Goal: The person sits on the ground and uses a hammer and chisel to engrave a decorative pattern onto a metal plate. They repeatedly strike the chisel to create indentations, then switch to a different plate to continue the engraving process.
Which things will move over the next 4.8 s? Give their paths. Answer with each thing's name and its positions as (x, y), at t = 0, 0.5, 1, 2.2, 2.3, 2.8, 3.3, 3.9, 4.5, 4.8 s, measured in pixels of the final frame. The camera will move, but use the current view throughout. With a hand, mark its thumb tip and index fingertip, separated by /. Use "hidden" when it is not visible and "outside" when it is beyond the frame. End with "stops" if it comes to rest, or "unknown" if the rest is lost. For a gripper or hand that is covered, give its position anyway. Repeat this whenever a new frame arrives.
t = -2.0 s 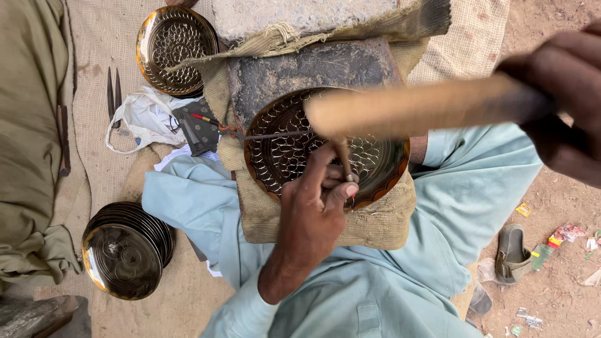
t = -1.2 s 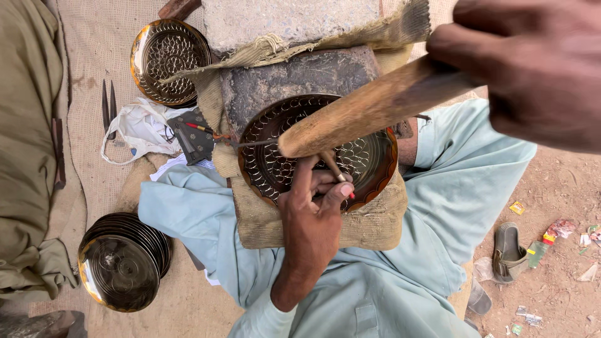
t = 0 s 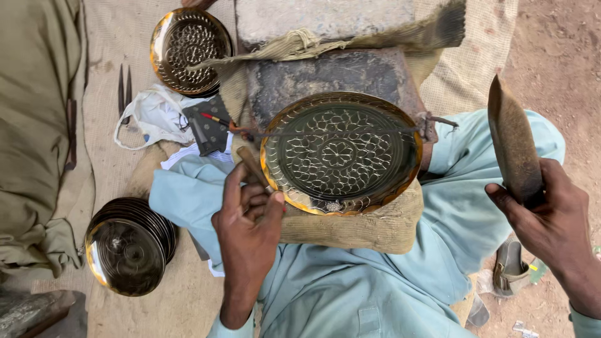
wooden mallet stick: (515, 146) (488, 164) (477, 193) (323, 72) (367, 133) (424, 125) (451, 203) (555, 152) (417, 135) (341, 59)
small chisel with wooden handle: (254, 167) (269, 138) (393, 189) (310, 179) (315, 180) (350, 161) (390, 173) (393, 182) (333, 168) (321, 175)
left hand: (276, 191)/(245, 160) (295, 166)/(284, 128) (360, 206)/(402, 175) (334, 188)/(298, 164) (335, 189)/(298, 159) (349, 188)/(348, 144) (365, 193)/(403, 161) (368, 192)/(403, 162) (350, 187)/(331, 154) (350, 184)/(311, 164)
right hand: (489, 188)/(517, 173) (466, 212)/(494, 185) (465, 229)/(490, 206) (466, 131)/(431, 88) (468, 125)/(427, 96) (497, 173)/(478, 131) (472, 246)/(494, 218) (494, 214)/(510, 190) (501, 156)/(482, 110) (479, 125)/(452, 70)

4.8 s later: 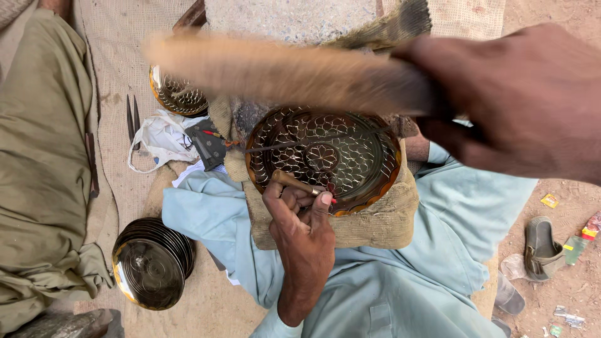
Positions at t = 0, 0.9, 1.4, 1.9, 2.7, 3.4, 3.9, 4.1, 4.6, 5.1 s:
wooden mallet stick: (300, 75) (446, 174) (504, 151) (442, 80) (352, 122) (512, 160) (472, 202) (481, 180) (480, 168) (450, 90)
small chisel with wooden handle: (302, 186) (367, 177) (365, 175) (350, 166) (323, 178) (371, 173) (390, 195) (397, 191) (379, 185) (356, 169)
left hand: (330, 192)/(293, 176) (350, 195)/(369, 153) (347, 194)/(366, 156) (341, 193)/(344, 149) (339, 190)/(307, 155) (353, 194)/(371, 153) (368, 208)/(406, 177) (368, 201)/(408, 172) (350, 191)/(391, 161) (349, 193)/(351, 154)
right hand: (444, 120)/(408, 71) (493, 211)/(500, 175) (502, 196)/(516, 166) (493, 142)/(486, 97) (461, 103)/(416, 64) (516, 202)/(515, 165) (490, 224)/(505, 198) (497, 214)/(514, 190) (523, 182)/(525, 155) (501, 134)/(484, 93)

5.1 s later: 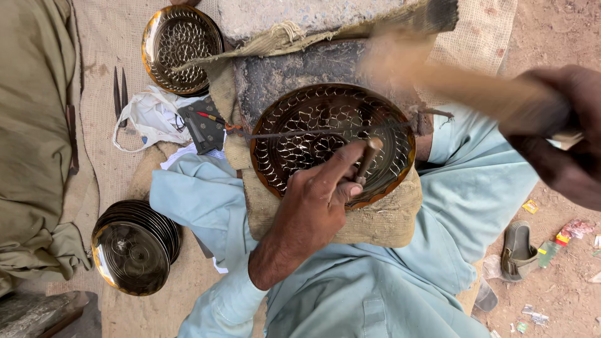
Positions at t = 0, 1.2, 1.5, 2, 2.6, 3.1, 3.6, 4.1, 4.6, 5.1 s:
wooden mallet stick: (470, 86) (393, 103) (470, 148) (504, 164) (484, 159) (453, 85) (356, 104) (371, 108) (472, 122) (498, 161)
small chisel with wooden handle: (367, 161) (341, 162) (369, 167) (406, 173) (386, 180) (363, 157) (319, 168) (338, 167) (382, 162) (409, 173)
left hand: (356, 186)/(364, 145) (352, 183)/(335, 142) (359, 184)/(372, 139) (379, 185)/(421, 155) (358, 182)/(406, 151) (359, 182)/(361, 137) (344, 179)/(316, 161) (352, 178)/(328, 144) (366, 184)/(382, 140) (387, 191)/(422, 155)
right hand: (516, 137)/(506, 93) (515, 113)/(478, 65) (534, 169)/(532, 129) (509, 204)/(532, 177) (529, 167)/(546, 155) (513, 115)/(512, 71) (488, 83)/(446, 49) (494, 78)/(454, 46) (538, 148)/(545, 114) (532, 184)/(552, 163)

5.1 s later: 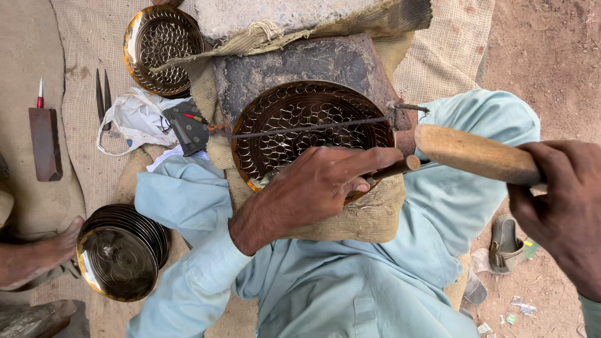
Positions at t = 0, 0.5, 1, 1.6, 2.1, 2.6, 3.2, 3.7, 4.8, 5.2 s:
wooden mallet stick: (481, 157) (464, 138) (381, 116) (380, 100) (547, 92) (562, 156) (430, 94) (292, 28) (514, 110) (456, 108)
small chisel with wooden handle: (393, 170) (373, 171) (331, 173) (340, 162) (381, 160) (401, 171) (344, 157) (317, 161) (398, 158) (384, 154)
left hand: (372, 188)/(404, 152) (360, 177)/(387, 140) (344, 174)/(315, 151) (351, 172)/(331, 137) (367, 182)/(384, 143) (371, 184)/(420, 153) (350, 172)/(343, 138) (345, 171)/(313, 152) (375, 173)/(412, 131) (373, 164)/(396, 125)
right hand: (514, 178)/(531, 158) (524, 141)/(523, 112) (495, 82)/(447, 50) (502, 77)/(470, 45) (522, 146)/(539, 114) (530, 159)/(547, 160) (526, 90)/(501, 49) (467, 51)/(412, 31) (548, 129)/(567, 124) (543, 114)/(545, 82)

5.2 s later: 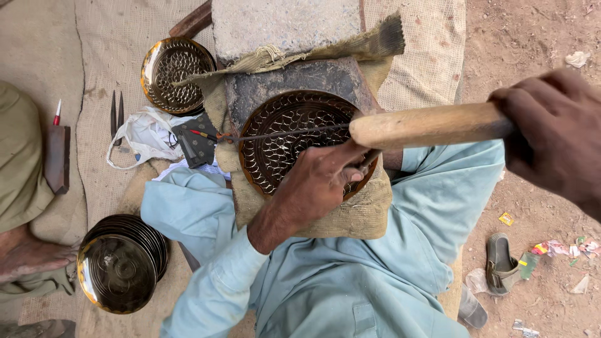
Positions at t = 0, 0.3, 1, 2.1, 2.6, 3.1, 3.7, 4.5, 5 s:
wooden mallet stick: (432, 126) (397, 101) (302, 95) (471, 127) (450, 116) (354, 94) (257, 85) (436, 92) (495, 116)
small chisel with wooden handle: (369, 160) (341, 155) (318, 156) (384, 160) (370, 158) (324, 158) (315, 163) (352, 149) (392, 158)
left hand: (361, 170)/(378, 134) (350, 170)/(341, 134) (341, 170)/(312, 145) (368, 175)/(392, 136) (363, 171)/(379, 131) (343, 168)/(318, 143) (341, 169)/(309, 153) (360, 169)/(352, 133) (374, 172)/(398, 137)
right hand: (503, 130)/(501, 104) (489, 99)/(467, 63) (430, 66)/(386, 31) (525, 143)/(531, 116) (523, 118)/(517, 84) (463, 72)/(415, 45) (369, 74)/(349, 49) (536, 98)/(499, 55) (555, 129)/(561, 99)

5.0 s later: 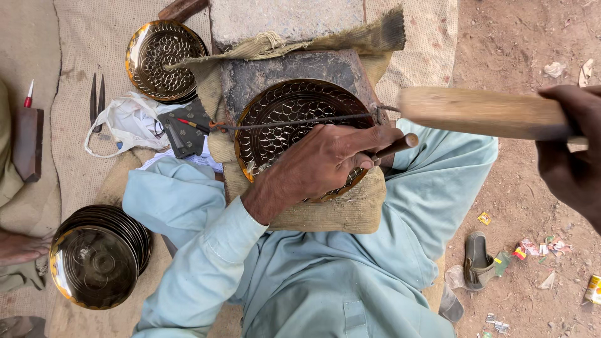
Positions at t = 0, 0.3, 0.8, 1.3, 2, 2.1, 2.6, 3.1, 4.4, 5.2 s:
wooden mallet stick: (486, 114) (557, 104) (378, 29) (377, 94) (440, 141) (444, 146) (442, 144) (438, 141) (425, 56) (298, 36)
small chisel with wooden handle: (393, 148) (388, 141) (334, 133) (329, 151) (170, 155) (87, 168) (69, 109) (50, 227) (217, 169) (235, 175)
metal plate with dense engraved pattern: (305, 140) (305, 140) (305, 140) (305, 140) (277, 145) (225, 171) (130, 79) (167, 60) stops
metal plate with simple flower outline: (94, 267) (94, 267) (94, 267) (94, 267) (94, 267) (94, 267) (94, 267) (94, 267) (300, 137) (313, 143)
left hand: (373, 163)/(400, 127) (372, 157)/(398, 119) (351, 154)/(336, 123) (339, 159)/(310, 130) (213, 158)/(188, 167) (152, 174)/(124, 185) (109, 114)/(84, 105) (75, 217)/(27, 226) (250, 166)/(234, 171) (269, 179)/(253, 164)
right hand: (541, 128)/(548, 98) (546, 125)/(546, 95) (493, 72)/(450, 34) (487, 70)/(440, 43) (435, 181)/(440, 157) (435, 178)/(440, 159) (432, 171)/(440, 156) (430, 169)/(439, 150) (407, 125)/(401, 71) (335, 131)/(306, 77)

